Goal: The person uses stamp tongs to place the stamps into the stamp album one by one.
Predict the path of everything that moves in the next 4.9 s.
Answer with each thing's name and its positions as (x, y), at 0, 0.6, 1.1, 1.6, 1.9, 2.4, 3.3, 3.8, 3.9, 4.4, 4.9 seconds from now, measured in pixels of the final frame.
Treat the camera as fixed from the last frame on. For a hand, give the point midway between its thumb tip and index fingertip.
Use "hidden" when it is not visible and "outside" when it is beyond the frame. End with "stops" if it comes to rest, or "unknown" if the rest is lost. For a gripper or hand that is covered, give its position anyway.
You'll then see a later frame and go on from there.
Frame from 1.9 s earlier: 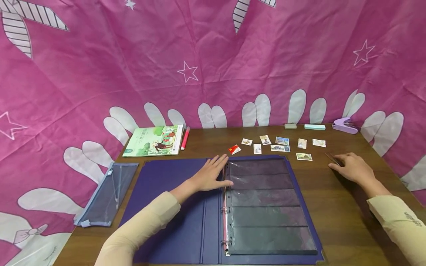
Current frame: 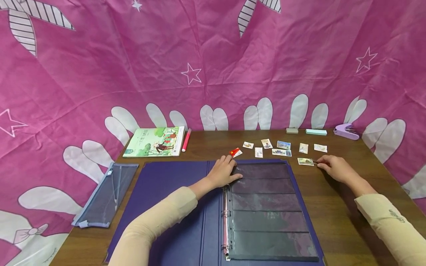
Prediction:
metal stamp tongs: (317, 163) (318, 163) (318, 163) (311, 157) (293, 153) (268, 149) (256, 160) (260, 161) (260, 161) (254, 162) (255, 162)
green landscape stamp: (306, 162) (306, 161) (304, 160) (298, 154) (279, 152) (257, 151) (244, 160) (248, 162) (249, 163) (246, 167) (247, 167)
right hand: (316, 164) (318, 164) (319, 164) (313, 158) (295, 154) (269, 151) (258, 161) (261, 160) (262, 160) (256, 161) (257, 160)

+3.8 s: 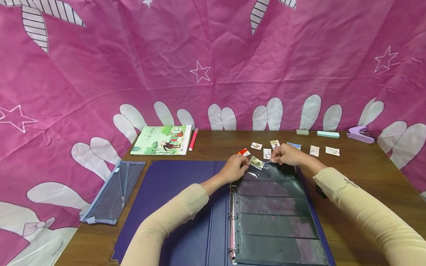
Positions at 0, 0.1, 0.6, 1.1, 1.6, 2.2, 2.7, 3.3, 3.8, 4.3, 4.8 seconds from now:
metal stamp tongs: (269, 163) (269, 163) (263, 163) (264, 164) (259, 166) (256, 167) (255, 167) (258, 149) (251, 150) (251, 152) (255, 147)
green landscape stamp: (257, 163) (257, 165) (254, 169) (256, 169) (250, 171) stops
right hand: (270, 162) (271, 162) (265, 162) (265, 161) (260, 165) (256, 166) (256, 166) (258, 149) (251, 150) (249, 152) (256, 146)

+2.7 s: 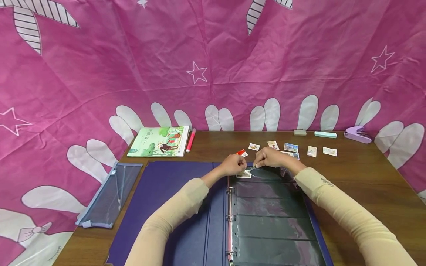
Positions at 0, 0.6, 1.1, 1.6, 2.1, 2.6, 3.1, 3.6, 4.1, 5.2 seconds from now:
metal stamp tongs: (253, 168) (256, 150) (249, 151) (248, 152) (253, 148) (269, 158) (272, 167) (272, 168) (269, 169) (275, 154)
red flag stamp: (242, 154) (242, 154) (242, 154) (239, 155) (244, 151) (260, 162) (262, 170) (262, 173) (262, 175) (263, 177)
right hand: (253, 167) (255, 150) (248, 151) (247, 153) (253, 147) (271, 158) (272, 166) (271, 167) (270, 168) (274, 155)

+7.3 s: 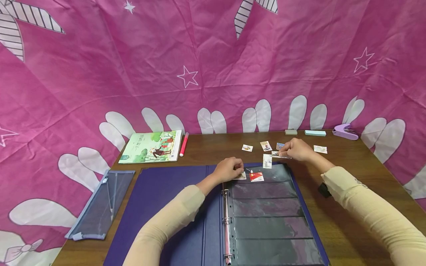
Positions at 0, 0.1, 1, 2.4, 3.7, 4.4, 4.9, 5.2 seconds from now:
metal stamp tongs: (277, 156) (277, 157) (278, 167) (266, 151) (256, 149) (255, 152) (250, 150) (250, 149)
pale white upright stamp: (268, 161) (267, 164) (270, 174) stops
right hand: (278, 154) (277, 157) (278, 166) (265, 151) (256, 150) (255, 153) (251, 151) (250, 150)

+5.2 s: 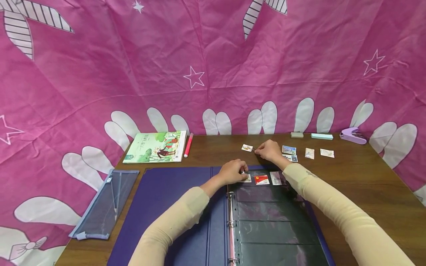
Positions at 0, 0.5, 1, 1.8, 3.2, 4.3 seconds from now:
metal stamp tongs: (255, 151) (253, 149) (256, 147) (271, 160) (262, 180) (256, 188)
small white stamp with brown picture: (247, 148) (245, 148) (247, 145) (261, 160) (252, 186) (247, 193)
left hand: (246, 175) (246, 175) (245, 175) (250, 192) (249, 184) (248, 185)
right hand: (255, 152) (253, 151) (256, 147) (272, 162) (262, 184) (256, 189)

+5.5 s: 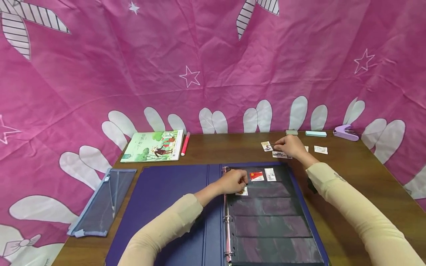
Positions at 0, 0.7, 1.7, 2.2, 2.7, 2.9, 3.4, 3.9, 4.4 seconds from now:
metal stamp tongs: (274, 146) (272, 145) (271, 142) (263, 166) (263, 177) (263, 179) (264, 181) stops
cream stamp with purple figure: (267, 146) (266, 146) (263, 145) (255, 172) (256, 183) (257, 185) (258, 188) stops
right hand: (273, 145) (272, 144) (272, 143) (264, 166) (264, 178) (263, 180) (266, 181) stops

